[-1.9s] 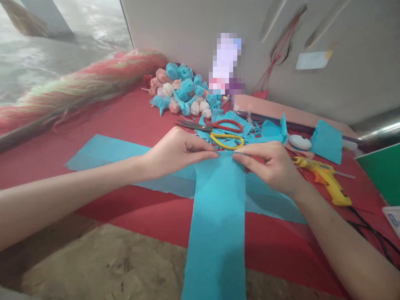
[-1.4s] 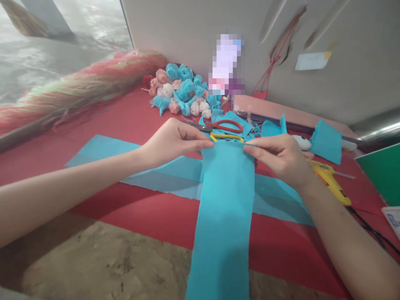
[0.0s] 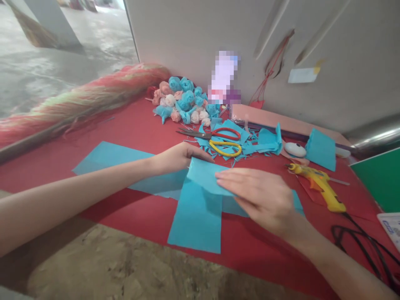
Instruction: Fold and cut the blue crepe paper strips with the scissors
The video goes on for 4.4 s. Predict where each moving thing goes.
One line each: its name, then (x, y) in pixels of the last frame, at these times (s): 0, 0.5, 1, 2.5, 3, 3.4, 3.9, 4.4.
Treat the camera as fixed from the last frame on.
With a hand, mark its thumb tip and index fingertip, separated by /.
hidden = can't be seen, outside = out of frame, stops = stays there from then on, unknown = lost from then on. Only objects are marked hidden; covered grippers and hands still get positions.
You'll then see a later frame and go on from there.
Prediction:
blue crepe paper strip: (201, 204) (197, 198) (195, 198) (196, 205) stops
left hand: (207, 167)/(216, 166) (199, 166)/(210, 169) (188, 164)/(199, 169) (197, 226)/(217, 195) (193, 229)/(213, 199) (193, 233)/(214, 198) (190, 228)/(216, 201) (191, 229)/(216, 197)
right hand: (233, 190)/(215, 187) (216, 227)/(199, 222) (214, 230)/(199, 227) (208, 244)/(194, 232) (209, 243)/(195, 233) (209, 239)/(196, 230) (207, 244)/(196, 236) (208, 281)/(207, 267)

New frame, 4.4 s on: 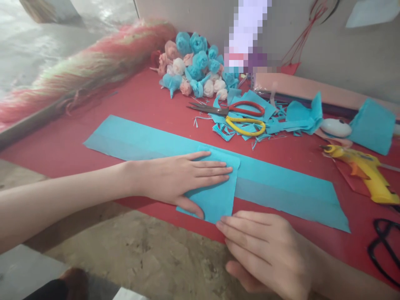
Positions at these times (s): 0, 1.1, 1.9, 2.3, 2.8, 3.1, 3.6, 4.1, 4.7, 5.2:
left hand: (206, 213)/(234, 180) (205, 218)/(232, 164) (201, 221)/(219, 158) (202, 221)/(218, 157) (201, 222)/(223, 167) (203, 220)/(223, 166) (204, 221)/(204, 155) (220, 198)/(226, 162) (218, 199)/(210, 149) (217, 198)/(209, 148)
right hand: (227, 267)/(225, 251) (220, 186)/(220, 178) (218, 188)/(217, 171) (221, 187)/(226, 162) (222, 188)/(224, 162) (223, 187)/(224, 165) (221, 186)/(222, 165) (221, 189)/(224, 163) (237, 168)/(233, 151) (240, 158)/(231, 152)

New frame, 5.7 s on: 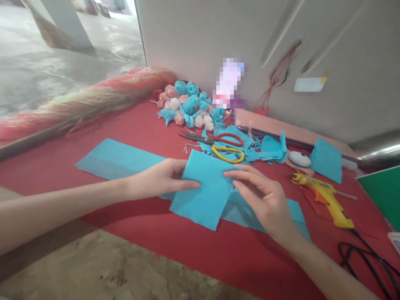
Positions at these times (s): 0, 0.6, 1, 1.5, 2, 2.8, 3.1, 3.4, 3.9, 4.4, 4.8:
blue crepe paper strip: (205, 188) (210, 192) (213, 207) (209, 216) (207, 230) (203, 201) (221, 180) (215, 189) (200, 228) (212, 216) (204, 219)
left hand: (201, 184)/(209, 177) (204, 187)/(210, 190) (195, 190)/(208, 191) (189, 192)/(197, 206) (192, 212)/(192, 235) (202, 182)/(203, 188) (204, 184)/(204, 195) (203, 184)/(195, 197) (196, 222)/(199, 222) (172, 204)/(163, 216) (175, 212)/(165, 230)
right hand: (235, 181)/(224, 178) (222, 189)/(211, 181) (229, 190)/(220, 192) (232, 201)/(226, 219) (235, 212)/(229, 243) (221, 196)/(211, 192) (239, 174)/(242, 194) (256, 175)/(267, 200) (205, 241)/(209, 186) (273, 196)/(275, 183) (215, 235)/(216, 204)

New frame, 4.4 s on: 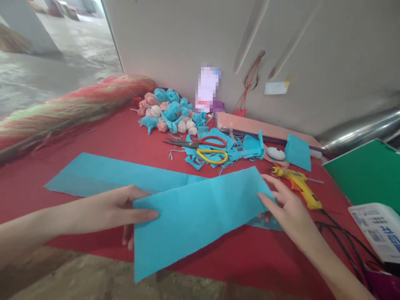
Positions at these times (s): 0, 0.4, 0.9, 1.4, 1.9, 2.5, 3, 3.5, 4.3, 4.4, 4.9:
blue crepe paper strip: (200, 218) (192, 223) (172, 223) (182, 217) (162, 224) (155, 211) (157, 208) (150, 205) (154, 205) stops
left hand: (158, 213)/(149, 227) (162, 220)/(152, 241) (158, 221)/(159, 224) (131, 220)/(111, 219) unknown
right hand: (254, 191)/(256, 178) (204, 236)/(203, 206) (187, 241)/(176, 216) (265, 188)/(256, 171) (293, 219)/(282, 219) (284, 209)/(302, 247) (291, 215)/(289, 228) (242, 235)/(243, 199) (237, 255)/(234, 213) (237, 253)/(234, 212) (239, 251)/(234, 213)

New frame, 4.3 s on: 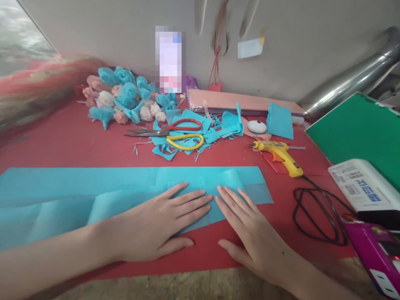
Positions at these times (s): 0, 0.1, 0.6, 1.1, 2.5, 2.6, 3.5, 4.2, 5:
blue crepe paper strip: (112, 213) (114, 213) (114, 212) (116, 213) (138, 228) (138, 228) (141, 226) (147, 221) (151, 218)
left hand: (194, 244)/(215, 210) (193, 243)/(215, 209) (192, 245)/(213, 212) (191, 244)/(212, 211) (216, 204)/(239, 196) (214, 203)/(239, 196) (216, 205)/(238, 198) (214, 205)/(243, 191) (214, 206)/(244, 201)
right hand: (219, 241)/(213, 200) (218, 240)/(213, 199) (221, 236)/(213, 200) (224, 235)/(215, 200) (224, 232)/(215, 201) (224, 233)/(215, 199) (268, 187)/(257, 185) (253, 197)/(245, 196) (258, 201)/(250, 203)

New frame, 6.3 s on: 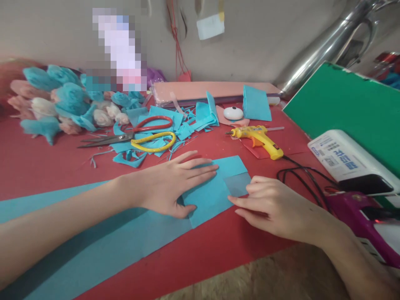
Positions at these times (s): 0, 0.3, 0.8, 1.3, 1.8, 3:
blue crepe paper strip: (116, 238) (120, 233) (116, 229) (118, 227) (121, 230) (122, 228)
left hand: (195, 209)/(219, 174) (197, 209)/(215, 164) (208, 194)/(226, 175) (203, 164)/(215, 158) (208, 183)/(219, 178) (206, 167)/(209, 164)
right hand: (238, 208)/(230, 207) (238, 206)/(229, 206) (239, 205)/(229, 207) (236, 205)/(228, 207) (235, 185)/(236, 189) (244, 175)/(254, 188)

